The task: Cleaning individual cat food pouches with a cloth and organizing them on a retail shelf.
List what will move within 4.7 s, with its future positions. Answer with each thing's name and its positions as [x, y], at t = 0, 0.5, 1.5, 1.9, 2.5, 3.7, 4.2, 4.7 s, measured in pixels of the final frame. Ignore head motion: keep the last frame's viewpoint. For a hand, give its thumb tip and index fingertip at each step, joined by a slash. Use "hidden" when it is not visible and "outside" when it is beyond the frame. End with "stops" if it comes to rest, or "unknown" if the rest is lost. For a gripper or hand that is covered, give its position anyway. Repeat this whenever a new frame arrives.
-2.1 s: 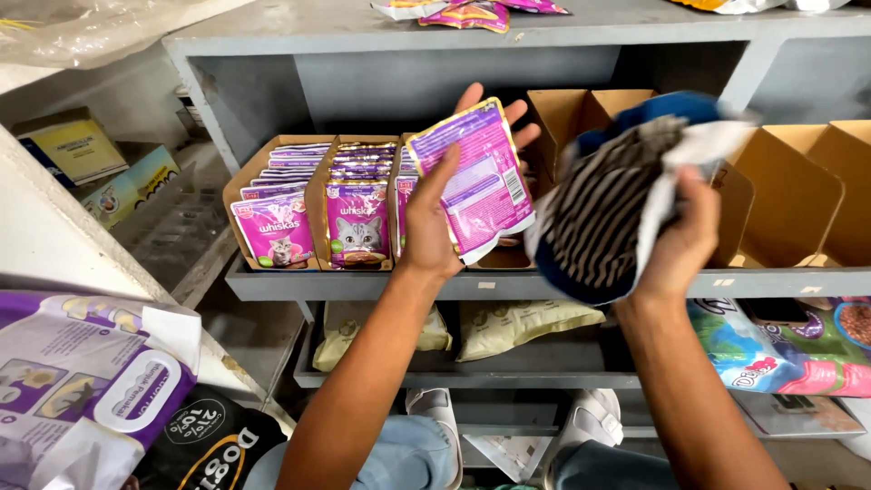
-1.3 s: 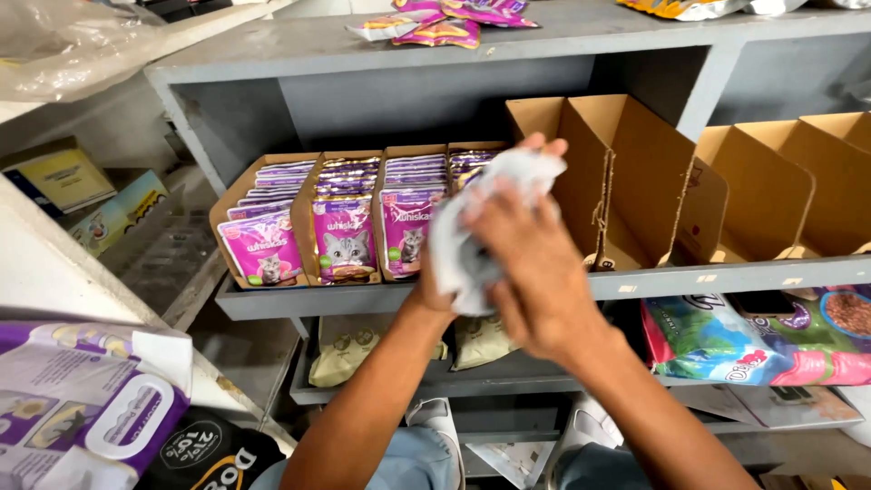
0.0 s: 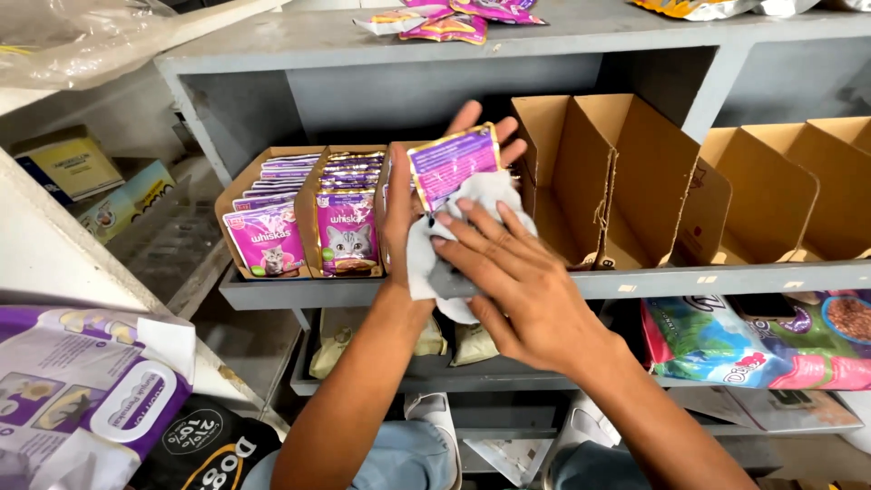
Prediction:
white and blue cloth with striped side: [460, 245] [496, 212] [459, 230] [454, 230] [460, 238] [550, 241] [635, 219] [738, 193]
purple Whiskas cat food pouch: [459, 177] [449, 172] [429, 163] [413, 171] [398, 188] [444, 195] [482, 172] [499, 215]
left hand: [392, 150]/[487, 111] [415, 174]/[528, 135] [362, 135]/[439, 83] [348, 148]/[422, 86] [337, 159]/[387, 113] [427, 179]/[439, 141] [466, 150]/[473, 131] [468, 198]/[482, 182]
right hand: [480, 291]/[446, 234] [499, 250]/[481, 191] [479, 274]/[443, 225] [472, 283]/[442, 228] [478, 267]/[451, 222] [557, 221]/[557, 199] unknown

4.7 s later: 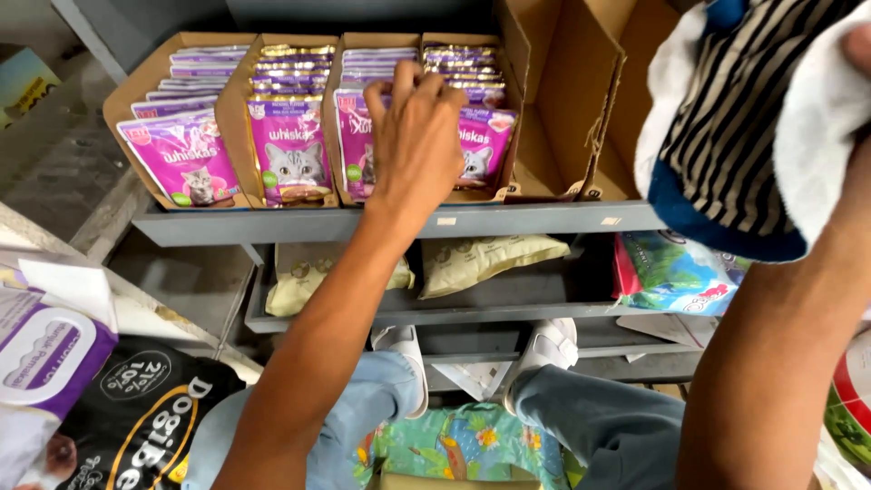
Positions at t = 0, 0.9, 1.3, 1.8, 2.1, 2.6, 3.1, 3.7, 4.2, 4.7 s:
white and blue cloth with striped side: [755, 129] [795, 103] [811, 112] [770, 123] [750, 114] [780, 87] [424, 180] [451, 166] [419, 173] [444, 192]
purple Whiskas cat food pouch: [476, 150] [498, 151] stops
purple Whiskas cat food pouch: hidden hidden outside outside outside [431, 93] [444, 90] [442, 91] [440, 91] [441, 114]
left hand: [438, 128]/[456, 109] outside outside outside outside [386, 49]/[469, 4] [398, 90]/[489, 50] [407, 102]/[501, 63] [376, 104]/[472, 58] [377, 88]/[480, 40]
right hand: [861, 57]/[838, 17] [870, 64]/[854, 46] outside/[868, 52] [838, 77]/[813, 65] [825, 70]/[792, 65] outside [389, 280]/[371, 174] [435, 218]/[432, 138] [413, 228]/[409, 156] [417, 270]/[403, 231]

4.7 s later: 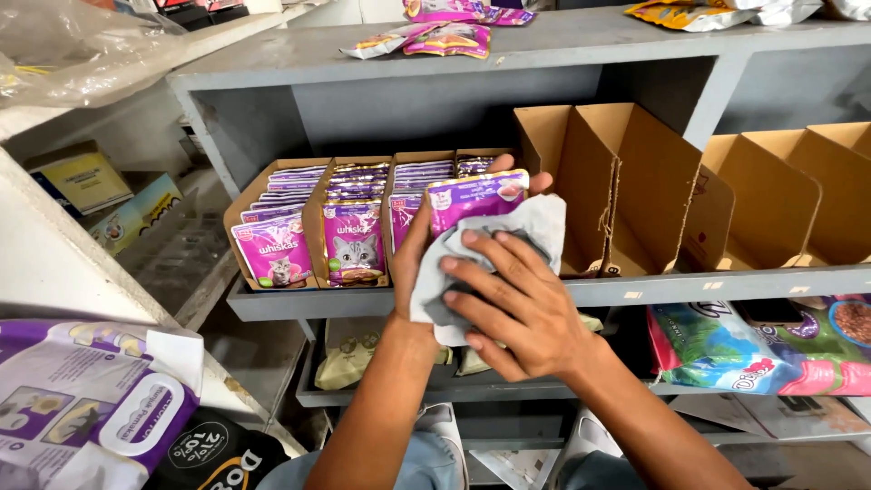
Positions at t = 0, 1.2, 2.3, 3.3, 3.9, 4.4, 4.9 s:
white and blue cloth with striped side: [483, 265] [483, 259] [514, 248] [476, 270] [462, 286] [493, 262] [448, 305]
purple Whiskas cat food pouch: [479, 211] [489, 196] [470, 249] [475, 204] [442, 216] [452, 232] [417, 209]
left hand: [434, 196]/[505, 160] [456, 221]/[512, 179] [417, 205]/[511, 164] [405, 191]/[501, 160] [383, 192]/[455, 162] [394, 195]/[471, 163] [369, 183]/[434, 140]
right hand: [464, 326]/[453, 296] [464, 292]/[457, 232] [512, 258]/[515, 207] [461, 300]/[447, 252] [456, 303]/[449, 252] [489, 273]/[485, 224] [445, 332]/[425, 282]

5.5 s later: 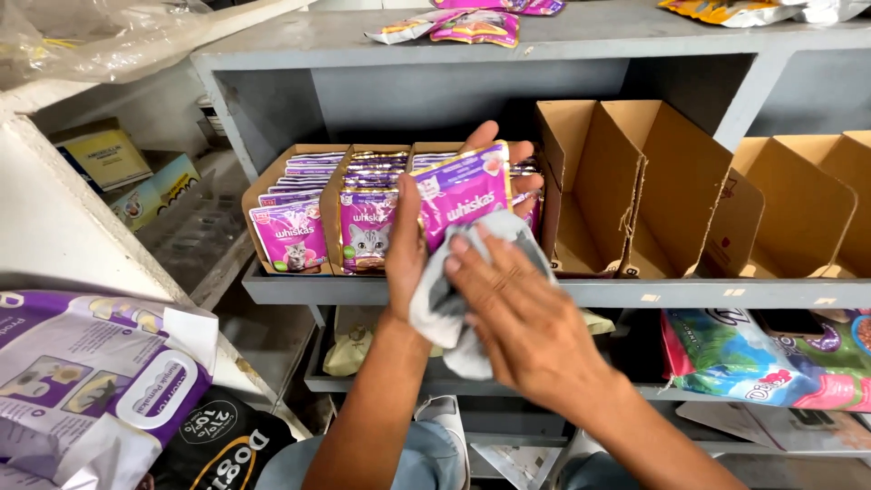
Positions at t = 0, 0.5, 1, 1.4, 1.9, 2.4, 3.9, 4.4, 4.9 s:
white and blue cloth with striped side: [474, 293] [454, 306] [472, 308] [453, 311] [483, 264] [516, 253] [499, 267] [504, 268] [509, 252]
purple Whiskas cat food pouch: [467, 204] [422, 194] [425, 193] [429, 195] [499, 186] hidden [520, 194] [522, 195] [488, 197]
left hand: [398, 175]/[481, 129] [345, 169]/[414, 104] [341, 172]/[412, 102] [350, 167]/[425, 106] [434, 190]/[523, 159] [479, 192]/[521, 164] [498, 209]/[554, 179] [442, 187]/[565, 183] [438, 194]/[521, 180]
right hand: [465, 317]/[450, 265] [450, 325]/[440, 272] [463, 320]/[459, 259] [458, 328]/[443, 272] [471, 299]/[467, 243] [493, 281]/[492, 223] [498, 292]/[485, 242] [498, 288]/[491, 238] [502, 277]/[494, 230]

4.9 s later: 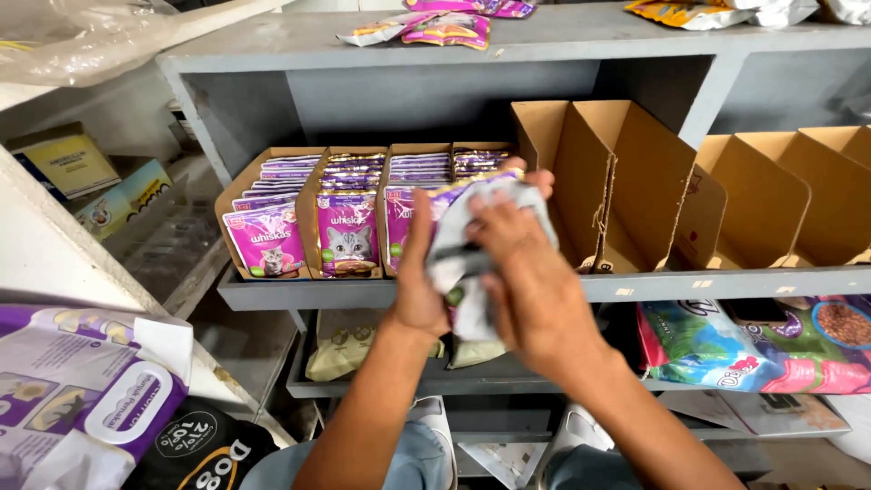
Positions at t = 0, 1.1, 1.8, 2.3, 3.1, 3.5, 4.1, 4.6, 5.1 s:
white and blue cloth with striped side: [483, 256] [463, 295] [502, 299] [513, 258] [492, 252] [481, 273] [498, 247] [461, 296] [473, 279]
purple Whiskas cat food pouch: [463, 201] [432, 202] [435, 201] hidden hidden [503, 209] [458, 230] [469, 214] [492, 207]
left hand: [413, 199]/[494, 184] [407, 193]/[421, 145] [415, 197]/[426, 122] [464, 214]/[540, 170] [442, 204]/[512, 180] [466, 232]/[538, 178] [423, 196]/[515, 155] [430, 196]/[512, 151] [454, 213]/[530, 169]
right hand: [477, 281]/[468, 234] [472, 288]/[471, 250] [536, 248]/[508, 246] [523, 270]/[544, 236] [484, 291]/[474, 237] [474, 304]/[469, 252] [496, 269]/[491, 223] [460, 332]/[448, 287] [469, 311]/[456, 264]

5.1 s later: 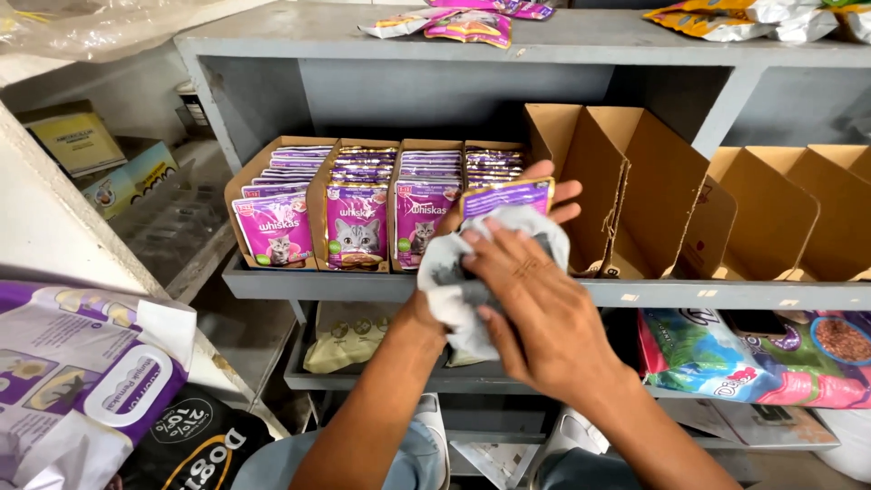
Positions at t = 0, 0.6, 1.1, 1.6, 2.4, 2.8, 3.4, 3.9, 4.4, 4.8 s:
white and blue cloth with striped side: [487, 275] [504, 260] [524, 245] [489, 269] [502, 256] [516, 253] [507, 261] [491, 286] [458, 300] [474, 290]
purple Whiskas cat food pouch: [508, 204] [483, 197] [467, 241] [502, 199] [505, 194] [475, 230] [464, 225] [486, 210] [447, 206] [435, 210]
left hand: [471, 209]/[546, 168] [400, 188]/[522, 152] [408, 195]/[519, 172] [440, 183]/[547, 171] [453, 188]/[538, 163] [470, 214]/[530, 163] [411, 183]/[478, 161] [404, 180]/[527, 152] [396, 170]/[484, 127] [373, 172]/[469, 124]
right hand: [482, 307]/[471, 259] [507, 285]/[509, 226] [521, 269]/[524, 207] [476, 306]/[473, 251] [484, 300]/[470, 254] [503, 278]/[500, 228] [504, 282]/[497, 236] [480, 327]/[461, 279] [467, 331]/[449, 285] [481, 297]/[476, 254]

